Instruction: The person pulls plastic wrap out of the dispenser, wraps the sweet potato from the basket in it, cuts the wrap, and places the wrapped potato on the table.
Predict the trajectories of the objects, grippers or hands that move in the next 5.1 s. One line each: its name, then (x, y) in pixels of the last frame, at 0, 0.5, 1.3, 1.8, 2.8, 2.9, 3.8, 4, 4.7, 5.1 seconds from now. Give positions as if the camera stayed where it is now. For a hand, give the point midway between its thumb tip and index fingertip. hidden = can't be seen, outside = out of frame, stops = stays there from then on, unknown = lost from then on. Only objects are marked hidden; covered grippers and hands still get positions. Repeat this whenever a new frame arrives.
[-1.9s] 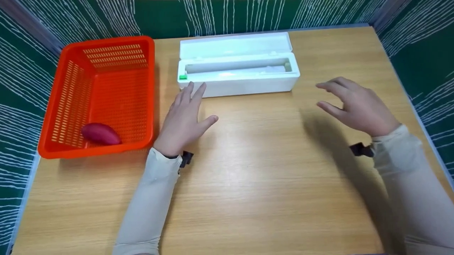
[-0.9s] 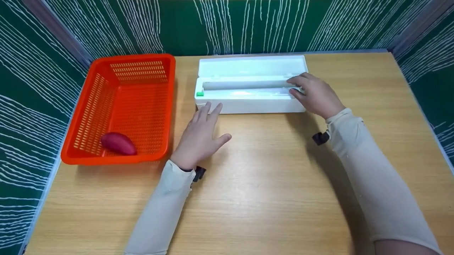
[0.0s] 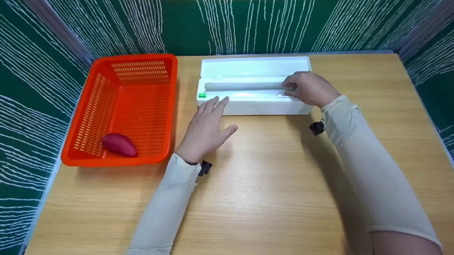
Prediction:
clear plastic wrap: (251, 94) (252, 93) (256, 88) (258, 87) (260, 87) stops
left hand: (241, 111) (241, 97) (239, 88) (240, 87) (243, 85) (243, 87) (240, 91) stops
right hand: (293, 91) (294, 88) (295, 86) (296, 87) (298, 87) (297, 87) (298, 86) (298, 86) (303, 81) (304, 83)

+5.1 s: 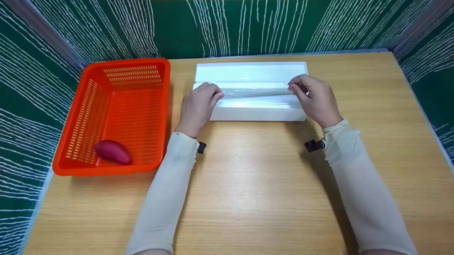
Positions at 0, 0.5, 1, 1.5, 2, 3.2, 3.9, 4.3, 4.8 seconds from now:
left hand: (232, 92) (230, 97) (225, 95) (227, 97) (224, 100) (217, 99) (216, 94) stops
right hand: (298, 84) (301, 86) (302, 89) (302, 89) (300, 95) (302, 92) (306, 90) (307, 89) (309, 87)

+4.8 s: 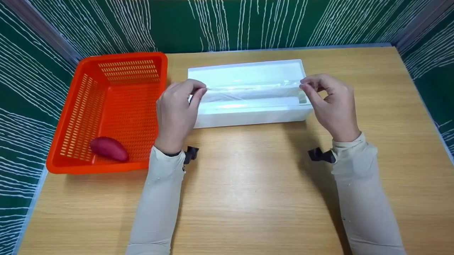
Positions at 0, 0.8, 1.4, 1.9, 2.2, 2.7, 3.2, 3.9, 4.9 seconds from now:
right hand: (311, 83) (314, 81) (316, 80) (318, 80) (318, 79) (318, 79) (319, 79) (322, 78) (323, 79)

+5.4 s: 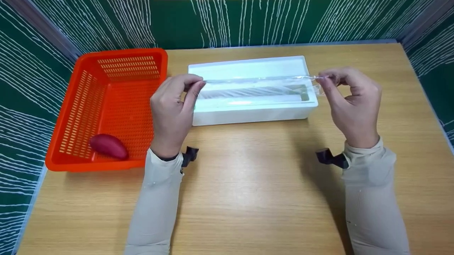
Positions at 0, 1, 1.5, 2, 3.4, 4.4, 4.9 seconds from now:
right hand: (329, 74) (333, 74) (333, 76) (335, 78) (341, 78) (341, 76) (346, 74)

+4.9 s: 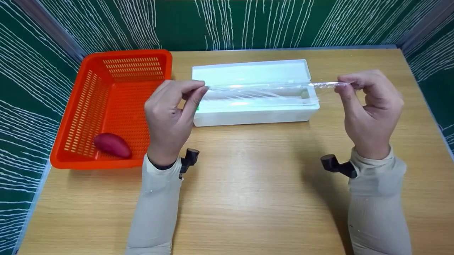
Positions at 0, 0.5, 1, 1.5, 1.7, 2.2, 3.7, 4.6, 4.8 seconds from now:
clear plastic wrap: (268, 90) (270, 91) (270, 91) (271, 92) (271, 92) (271, 93) (270, 96) (276, 101) (275, 110)
left hand: (214, 85) (216, 87) (215, 87) (216, 88) (216, 88) (216, 89) (217, 93) (220, 97) (221, 103)
right hand: (349, 76) (352, 78) (352, 77) (354, 76) (353, 77) (354, 77) (352, 80) (361, 90) (358, 100)

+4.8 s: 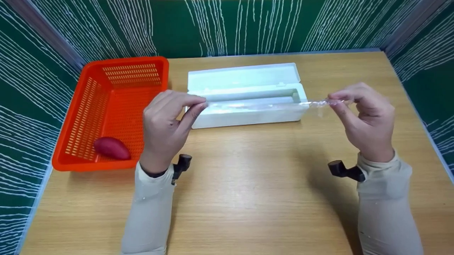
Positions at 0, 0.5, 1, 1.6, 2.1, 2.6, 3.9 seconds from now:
clear plastic wrap: (265, 107) (259, 125) (254, 141) (250, 149) (249, 153) stops
left hand: (214, 101) (216, 134) (216, 160) (216, 177) (223, 187) (222, 188) (222, 183)
right hand: (340, 96) (332, 123) (326, 151) (313, 172) (302, 179) (303, 180) (300, 176)

